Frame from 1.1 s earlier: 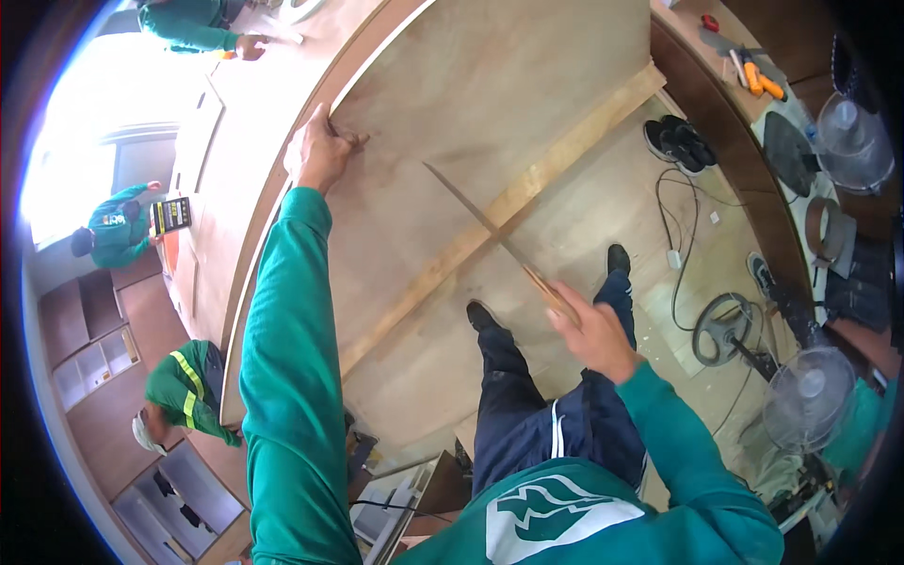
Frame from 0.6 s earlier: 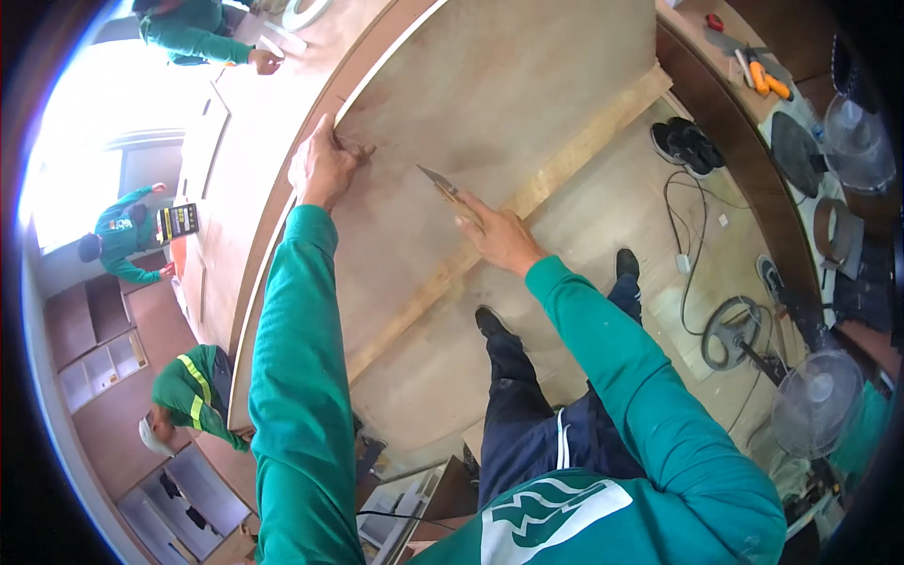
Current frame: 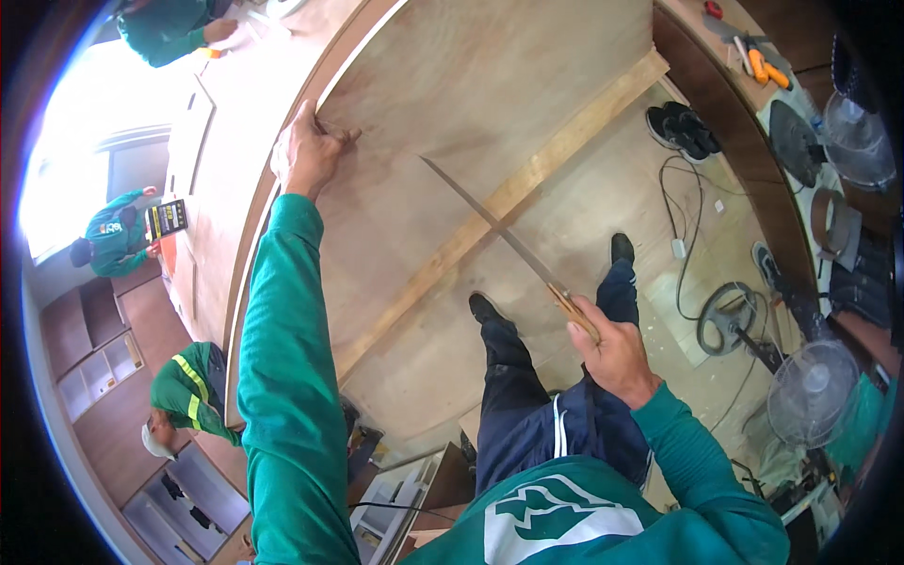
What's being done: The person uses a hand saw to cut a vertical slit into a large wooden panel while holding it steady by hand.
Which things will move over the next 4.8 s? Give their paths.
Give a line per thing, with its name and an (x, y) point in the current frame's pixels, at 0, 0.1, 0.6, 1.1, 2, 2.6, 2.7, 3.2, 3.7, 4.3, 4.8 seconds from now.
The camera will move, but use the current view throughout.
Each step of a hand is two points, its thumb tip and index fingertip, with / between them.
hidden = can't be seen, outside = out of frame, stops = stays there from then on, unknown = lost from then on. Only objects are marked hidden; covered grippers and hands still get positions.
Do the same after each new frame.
hand saw with wooden handle: (525, 256) (514, 245) (431, 199) (488, 269) (430, 223) (477, 272) (428, 218) (495, 281) (453, 225) (430, 197) (442, 195)
left hand: (353, 133)/(326, 109) (354, 133)/(327, 106) (341, 148)/(327, 123) (325, 135)/(313, 122) (334, 128)/(322, 112) (335, 139)/(314, 124) (340, 125)/(319, 104) (340, 137)/(310, 122) (343, 143)/(317, 117) stops
right hand: (565, 320)/(568, 286) (547, 295)/(549, 265) (450, 221)/(459, 194) (553, 334)/(560, 303) (468, 235)/(479, 211) (517, 304)/(527, 273) (465, 231)/(472, 204) (535, 331)/(542, 295) (483, 262)/(491, 237) (449, 221)/(457, 195) (456, 227)/(466, 205)

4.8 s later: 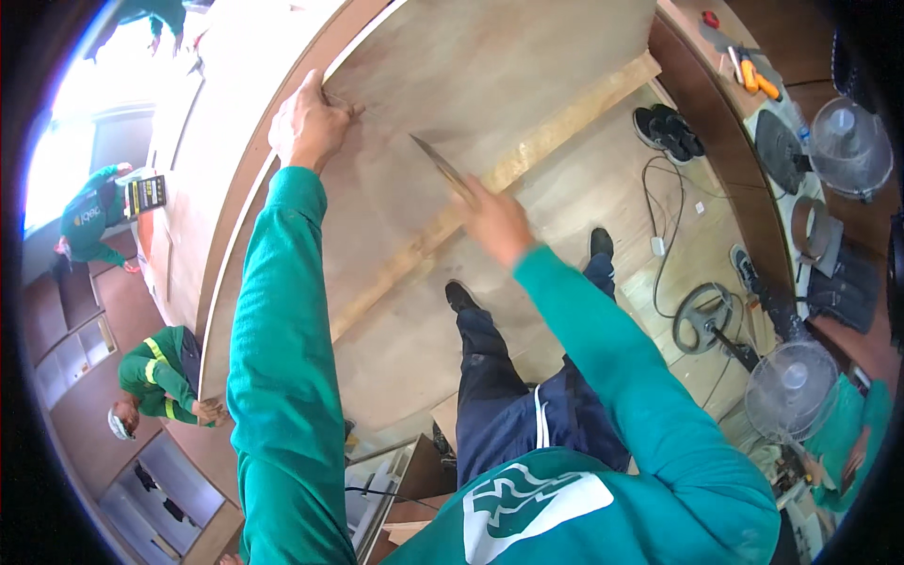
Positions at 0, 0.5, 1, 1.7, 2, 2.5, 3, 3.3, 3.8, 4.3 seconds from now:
hand saw with wooden handle: (446, 169) (500, 238) (472, 200) (483, 209) (478, 197) (444, 171) stops
left hand: (352, 109)/(326, 87) (339, 115)/(312, 100) (340, 111)/(313, 99) (338, 108)/(312, 97) (347, 110)/(323, 91) (343, 100)/(314, 62) (335, 85)/(320, 56) (341, 86)/(318, 56) (335, 102)/(300, 73) (347, 84)/(309, 51)
right hand: (457, 204)/(465, 184) (532, 298)/(537, 268) (493, 244)/(496, 219) (507, 260)/(511, 234) (496, 237)/(503, 211) (442, 196)/(466, 152) (490, 426)/(484, 398) (487, 450)/(486, 444) (627, 380)/(626, 369) (593, 346)/(598, 337)

